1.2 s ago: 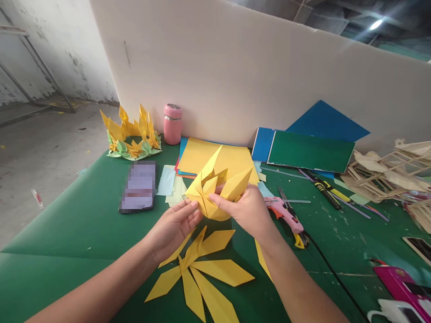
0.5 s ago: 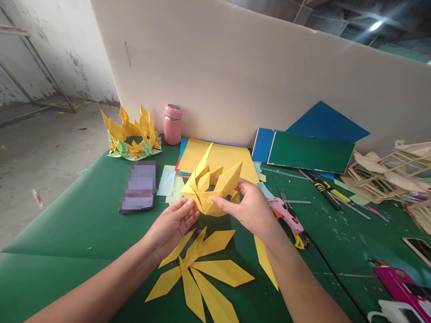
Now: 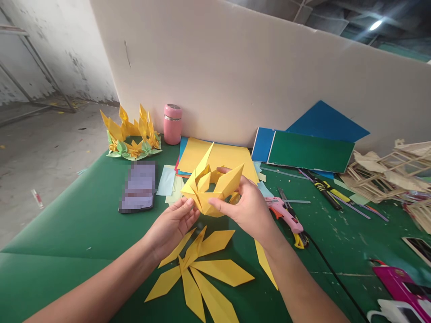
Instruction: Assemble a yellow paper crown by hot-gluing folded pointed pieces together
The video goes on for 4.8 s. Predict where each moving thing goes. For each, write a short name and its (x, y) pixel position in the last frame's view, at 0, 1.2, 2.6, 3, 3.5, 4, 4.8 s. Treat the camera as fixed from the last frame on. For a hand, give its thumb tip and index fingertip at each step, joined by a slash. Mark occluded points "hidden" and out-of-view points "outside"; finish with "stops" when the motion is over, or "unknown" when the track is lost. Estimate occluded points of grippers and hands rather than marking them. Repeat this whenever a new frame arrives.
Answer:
yellow paper crown: (212, 188) (210, 185) (211, 193) (216, 193) (226, 185) (235, 183) (220, 187)
pink hot glue gun: (283, 212) (283, 212) (283, 212) (283, 212) (283, 212) (282, 203) (300, 201)
left hand: (191, 201)/(195, 198) (194, 202)/(195, 196) (196, 196)/(199, 192) (198, 199)/(201, 193) (203, 191)/(206, 185) (198, 178)/(201, 174) (164, 203)/(163, 192)
right hand: (211, 198)/(215, 181) (206, 202)/(204, 200) (202, 211)/(198, 200) (204, 212)/(200, 202) (273, 215)/(265, 211) (295, 214)/(285, 209) (301, 215)/(298, 207)

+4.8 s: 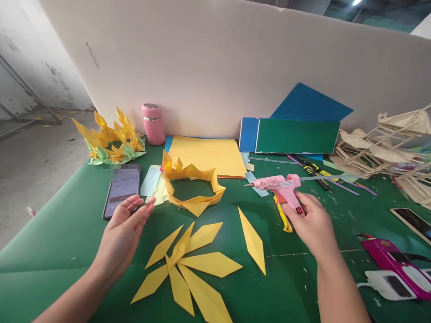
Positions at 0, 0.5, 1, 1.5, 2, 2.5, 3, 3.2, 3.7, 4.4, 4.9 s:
pink hot glue gun: (281, 188) (265, 200) (258, 205) (258, 219) (247, 219) (248, 218) (257, 213) (257, 211) (261, 197) (256, 197) (266, 216)
small folded yellow paper point: (164, 247) (164, 247) (164, 247) (196, 226) (190, 220) (189, 219) (190, 216) (189, 215) (190, 213) (191, 218) (199, 240)
left hand: (144, 208)/(141, 196) (162, 245)/(158, 237) (165, 257)/(165, 243) (193, 231)/(187, 218) (194, 223)/(190, 218) (194, 222)/(191, 214) (190, 220)/(189, 212) (188, 219)/(186, 211) (189, 217)/(186, 210) (188, 216)/(185, 213) (196, 231)/(191, 219)
right hand: (283, 202)/(282, 194) (256, 214)/(257, 213) (250, 214)/(247, 212) (243, 226)/(241, 217) (236, 227)/(227, 218) (239, 225)/(228, 215) (244, 222)/(237, 215) (247, 219)/(239, 212) (259, 206)/(266, 198) (263, 201)/(264, 204) (198, 225)/(193, 226)

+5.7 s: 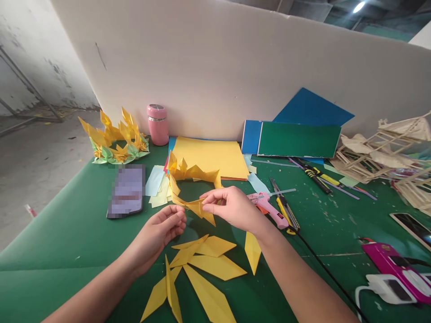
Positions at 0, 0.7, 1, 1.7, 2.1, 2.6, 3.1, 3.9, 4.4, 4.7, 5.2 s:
yellow paper crown: (194, 187) (196, 193) (204, 198) (198, 200) stops
small folded yellow paper point: (207, 213) (212, 203) (217, 182) (204, 192) stops
left hand: (188, 210)/(185, 213) (187, 207)/(186, 209) (191, 213)/(192, 211) (192, 213)/(194, 209) (193, 216)/(192, 212) (194, 216)/(192, 220) (194, 217)/(191, 221) (194, 215)/(190, 220) (195, 216)/(192, 221) (193, 215)/(194, 215) (192, 214)/(194, 211)
right hand: (202, 207)/(200, 210) (214, 188)/(218, 190) (222, 173)/(225, 176) (208, 188)/(208, 191) (207, 187)/(208, 190) (207, 187)/(209, 190) (206, 188)/(206, 190) (201, 208)/(198, 182) (201, 209)/(197, 180) (201, 209)/(197, 180) (202, 206)/(198, 177)

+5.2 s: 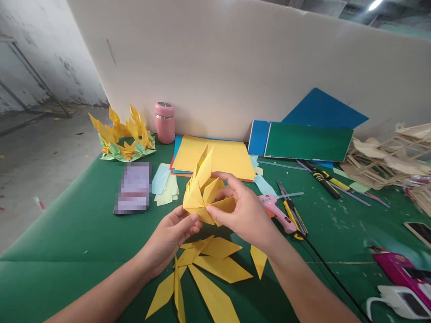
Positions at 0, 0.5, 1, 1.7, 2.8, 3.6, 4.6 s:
yellow paper crown: (206, 196) (206, 196) (201, 197) (199, 198) (209, 196) (202, 189) (204, 182)
small folded yellow paper point: (211, 191) (211, 191) (206, 196) (204, 201) (198, 186) (183, 179) hidden
large folded yellow paper point: (259, 258) (259, 258) (259, 258) (259, 258) (259, 258) (265, 245) (233, 224)
left hand: (200, 214)/(201, 210) (200, 213)/(201, 211) (197, 211)/(202, 208) (196, 213)/(201, 205) (193, 202)/(192, 203) (179, 198)/(179, 186) (228, 231)/(218, 220)
right hand: (210, 206)/(207, 176) (210, 208)/(207, 175) (205, 213)/(201, 179) (201, 217)/(199, 181) (265, 202)/(258, 191) (258, 233)/(261, 218) (239, 225)/(248, 224)

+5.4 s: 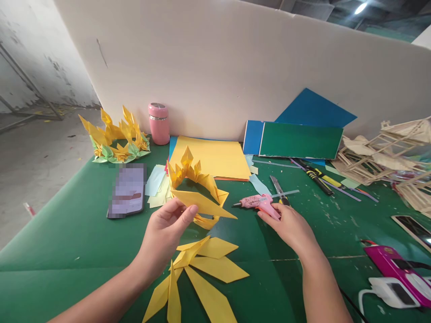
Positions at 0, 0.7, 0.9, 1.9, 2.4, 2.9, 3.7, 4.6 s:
large folded yellow paper point: (202, 205) (206, 211) (207, 211) (202, 205) (195, 199) (192, 195) (190, 192) (212, 217)
left hand: (199, 206)/(196, 215) (204, 207)/(201, 213) (205, 209)/(202, 215) (201, 203)/(199, 209) (195, 198)/(193, 203) (189, 194)/(188, 197) (184, 190)/(183, 198) (208, 212)/(190, 215)
right hand: (260, 209)/(266, 214) (249, 215)/(257, 204) (251, 214)/(257, 205) (255, 215)/(259, 211) (258, 216)/(262, 211) (261, 216)/(262, 210) (262, 217)/(264, 205) (264, 198)/(279, 200)

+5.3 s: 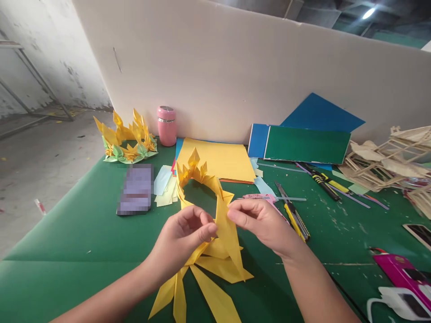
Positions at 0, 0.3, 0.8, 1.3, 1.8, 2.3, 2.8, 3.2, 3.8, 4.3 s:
yellow paper crown: (202, 186) (202, 186) (201, 191) (211, 200) stops
large folded yellow paper point: (228, 233) (221, 231) (232, 223) (263, 191) (236, 170) (225, 177) (224, 176) stops
left hand: (223, 225)/(208, 231) (173, 202)/(178, 205) (181, 214)/(178, 204) (201, 209)/(203, 204) (208, 215)/(209, 207) (208, 215)/(208, 207) (206, 215)/(204, 207) (207, 216)/(204, 212) (206, 214)/(205, 217) (205, 214)/(204, 212)
right hand: (224, 211)/(227, 224) (218, 206)/(213, 215) (233, 198)/(223, 202) (271, 170)/(260, 177) (242, 165)/(242, 174) (227, 173)/(229, 184) (226, 174)/(227, 184) stops

